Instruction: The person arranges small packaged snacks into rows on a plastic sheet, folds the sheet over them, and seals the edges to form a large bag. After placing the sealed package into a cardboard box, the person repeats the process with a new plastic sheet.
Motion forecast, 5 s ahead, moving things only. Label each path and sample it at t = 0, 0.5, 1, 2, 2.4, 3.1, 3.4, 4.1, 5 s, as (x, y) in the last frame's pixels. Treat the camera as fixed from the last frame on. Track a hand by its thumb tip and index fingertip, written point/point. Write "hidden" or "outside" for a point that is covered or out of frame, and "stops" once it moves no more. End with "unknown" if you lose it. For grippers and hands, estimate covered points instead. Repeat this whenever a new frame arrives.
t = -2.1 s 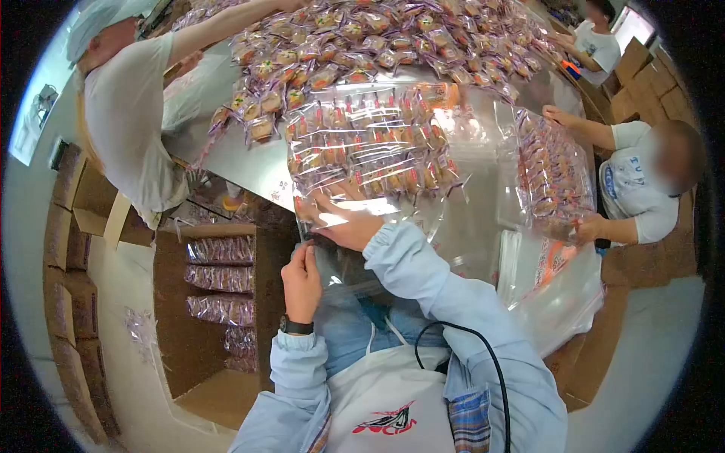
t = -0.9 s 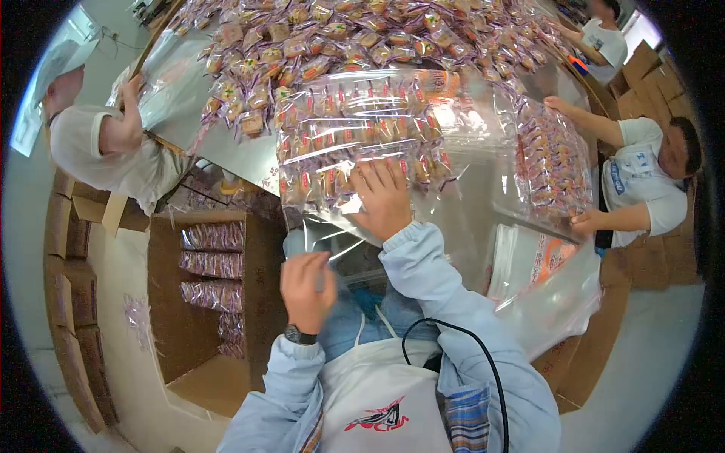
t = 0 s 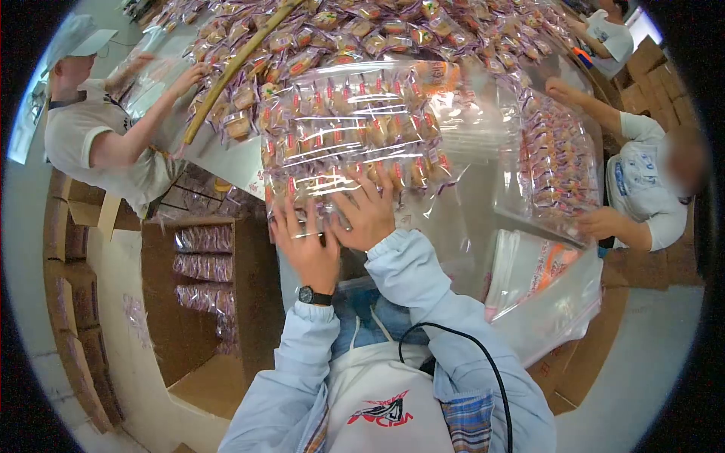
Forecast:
left hand: (322, 222)/(310, 199) (315, 212)/(311, 198) (278, 227)/(278, 224) (322, 275)/(319, 273) (336, 241)/(330, 210) (334, 205)/(341, 173) (351, 204)/(343, 176) stops
right hand: (336, 211)/(327, 188) (337, 203)/(330, 185) (296, 220)/(279, 198) (332, 214)/(322, 183) (335, 208)/(326, 185) (363, 218)/(357, 189) (408, 220)/(411, 193) (417, 216)/(436, 184) (375, 48)/(387, 26)

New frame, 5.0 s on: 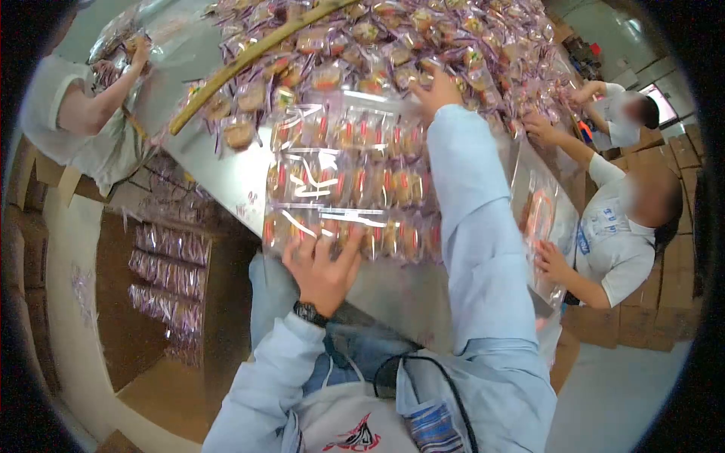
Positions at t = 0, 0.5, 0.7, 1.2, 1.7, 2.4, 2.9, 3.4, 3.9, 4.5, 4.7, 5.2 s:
clear plastic bag filled with rows of snacks: (357, 190) (363, 191) (368, 192) (367, 201) (364, 200) (361, 213) (354, 207) (359, 192) (360, 192) (368, 194) (371, 194) (377, 198)
small snack in a purple-edged wrapper: (412, 79) (434, 79) (467, 217) (393, 296) (384, 296) (360, 284) (368, 272) (372, 259) hidden hidden hidden hidden
left hand: (351, 254)/(356, 233) (351, 252)/(358, 233) (352, 251)/(357, 231) (358, 255)/(352, 221) (346, 271)/(337, 234) (341, 256)/(344, 224) (336, 259)/(345, 232) (344, 255)/(340, 229) (340, 250)/(337, 229) (364, 266)/(353, 228) (357, 255)/(360, 228) (359, 253)/(360, 222)
right hand: (410, 83)/(429, 64) (444, 92)/(449, 71) (474, 249)/(484, 212) (379, 320)/(394, 299) (370, 313)/(397, 280) (363, 296)/(359, 277) (375, 281)/(345, 283) (371, 260)/(363, 244) (362, 244)/(356, 219) (384, 254)/(383, 224) (384, 249)/(382, 222) (373, 280)/(380, 254)

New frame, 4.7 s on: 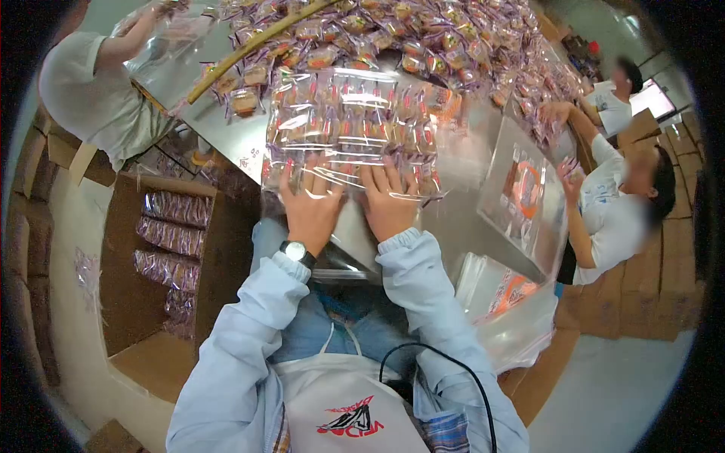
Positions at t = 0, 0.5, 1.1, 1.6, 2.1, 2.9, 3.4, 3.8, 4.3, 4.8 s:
left hand: (341, 196)/(343, 169) (343, 193)/(343, 162) (340, 221)/(336, 204) (316, 217)/(310, 207) (293, 192)/(283, 171) (286, 196)/(289, 188) (335, 252)/(345, 239) (323, 201)/(328, 177) (320, 188)/(333, 159) (327, 182)/(338, 161)
right hand: (367, 193)/(363, 165) (357, 221)/(361, 191) (365, 239)/(362, 221) (327, 211)/(318, 192) (328, 209)/(332, 178) (321, 178)/(325, 158) (348, 203)/(360, 167) (353, 197)/(357, 166) (354, 183)/(351, 164) (351, 179)/(354, 162)

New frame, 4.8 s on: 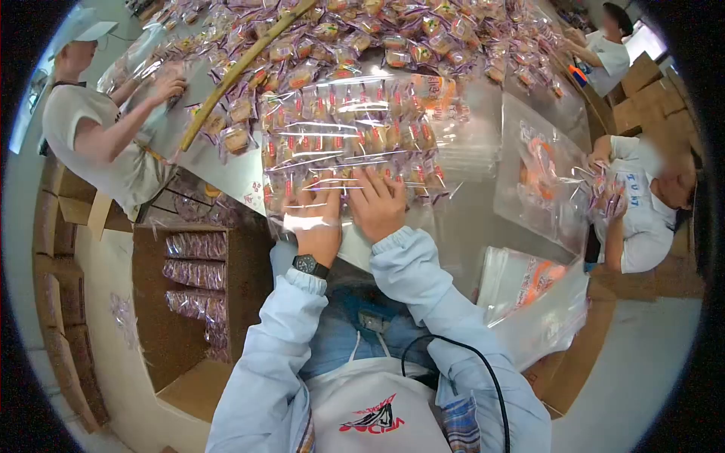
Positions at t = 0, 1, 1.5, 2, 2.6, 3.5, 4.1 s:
clear plastic bag filled with rows of snacks: (349, 149) (356, 155) (360, 144) (365, 156) (370, 157) (365, 176) (353, 183)
left hand: (330, 205)/(336, 182) (405, 211)/(401, 186) (396, 195)/(404, 166) (432, 225)/(441, 197) (427, 219)/(443, 199) (282, 251)/(273, 243) (296, 283)/(300, 283)
right hand: (354, 197)/(352, 180) (441, 205)/(434, 187) (443, 202)/(445, 185) (453, 217)/(451, 209) (454, 238)/(449, 232) (322, 245)/(306, 223) (306, 248)/(293, 224)

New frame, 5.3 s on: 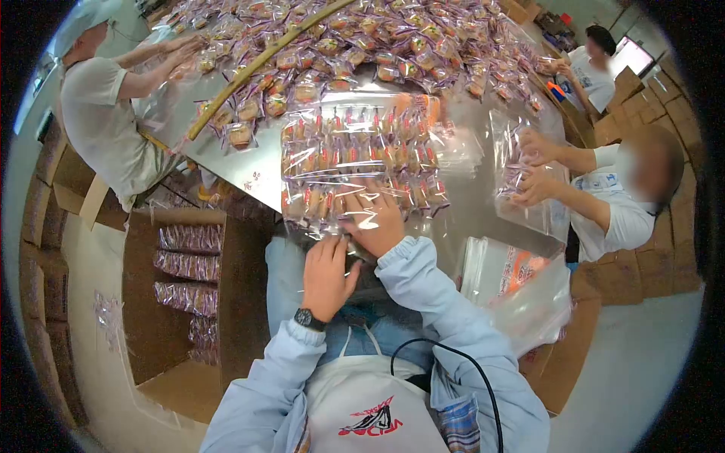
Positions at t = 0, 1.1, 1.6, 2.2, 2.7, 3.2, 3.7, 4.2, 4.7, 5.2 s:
clear plastic bag filled with rows of snacks: (360, 166) (364, 166) (360, 161) (363, 162) (363, 162) (364, 161) (376, 169) (371, 179) (369, 176) (366, 171)
left hand: (355, 262)/(349, 243) (355, 267)/(352, 247) (351, 265)/(350, 238) (351, 258)/(347, 237) (377, 247)/(376, 229) (377, 249)/(378, 228) (408, 252)/(415, 238) (407, 251)/(414, 224) (389, 245)/(397, 221) (382, 261)/(406, 210)
right hand: (344, 223)/(344, 190) (328, 229)/(321, 191) (334, 199)/(318, 177) (393, 222)/(395, 191) (383, 214)/(386, 188) (384, 206)/(384, 175) (412, 293)/(420, 266) (410, 288)/(415, 285) (410, 289)/(406, 273) (397, 279)/(399, 266)

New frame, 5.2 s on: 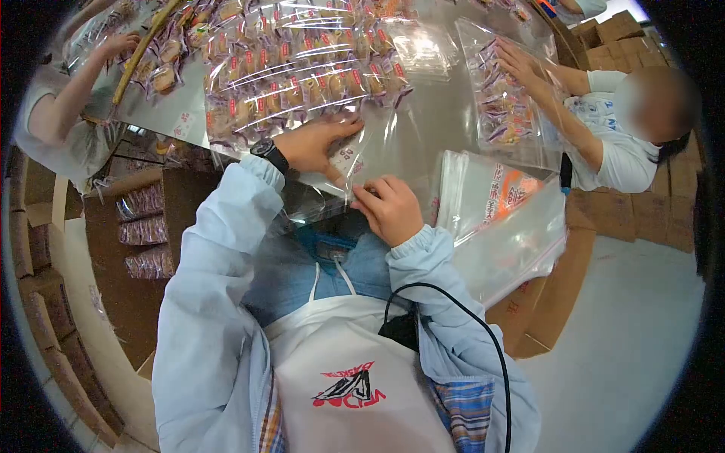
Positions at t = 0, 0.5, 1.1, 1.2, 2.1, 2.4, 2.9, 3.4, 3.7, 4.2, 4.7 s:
thin adhesive backing strip: (326, 211) (333, 208) (330, 210) (329, 210) (371, 231) (344, 240) (300, 254) hidden hidden hidden hidden
left hand: (337, 185)/(362, 120) (341, 190)/(365, 121) (341, 188)/(364, 121) (340, 187)/(362, 119) (344, 189)/(364, 122) (343, 186)/(364, 119) (343, 185)/(363, 119) (344, 184)/(367, 121) (331, 208)/(341, 170) (304, 277)/(303, 268) (306, 277)/(280, 293)
right hand: (356, 207)/(357, 191) (370, 206)/(376, 199) (367, 217)/(371, 211) (370, 208)/(372, 201) (385, 257)/(380, 253) (400, 290)/(399, 287) (309, 275)/(309, 276) (423, 316)/(425, 317) (433, 356)/(442, 348) (447, 316)/(442, 314) (440, 328)/(439, 333)

